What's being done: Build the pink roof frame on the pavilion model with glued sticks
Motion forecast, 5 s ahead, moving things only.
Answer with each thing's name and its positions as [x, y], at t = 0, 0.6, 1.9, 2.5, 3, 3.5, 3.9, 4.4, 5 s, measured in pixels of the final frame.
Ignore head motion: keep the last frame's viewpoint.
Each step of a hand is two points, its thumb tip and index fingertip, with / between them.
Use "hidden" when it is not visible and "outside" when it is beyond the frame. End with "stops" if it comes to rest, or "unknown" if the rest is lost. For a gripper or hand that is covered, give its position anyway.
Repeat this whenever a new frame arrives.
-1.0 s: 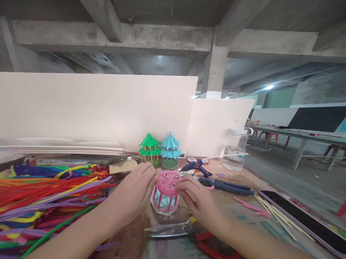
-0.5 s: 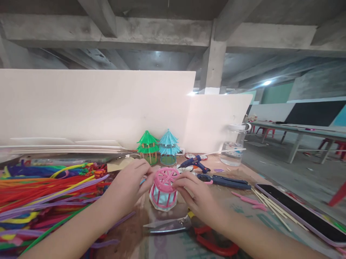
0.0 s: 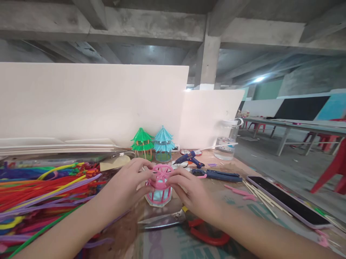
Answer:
pink pipe-cleaner pavilion model: [159, 185] [159, 185] [164, 176] [165, 177] [164, 177] [159, 178] [153, 180] [154, 183] [155, 186]
scissors with red and yellow handles: [184, 219] [184, 219] [184, 219] [184, 219] [184, 219] [184, 219] [184, 219] [195, 214] [188, 186]
left hand: [152, 182]/[155, 183] [153, 184]/[155, 182] [155, 181]/[156, 186] [159, 186]/[159, 190] [159, 184]/[158, 189] unknown
right hand: [172, 182]/[164, 187] [171, 184]/[163, 189] [167, 184]/[165, 191] [167, 182]/[171, 192] [168, 182]/[168, 190] [169, 178]/[168, 190] [197, 215]/[181, 201] [205, 213]/[189, 207] [182, 197]/[183, 181]

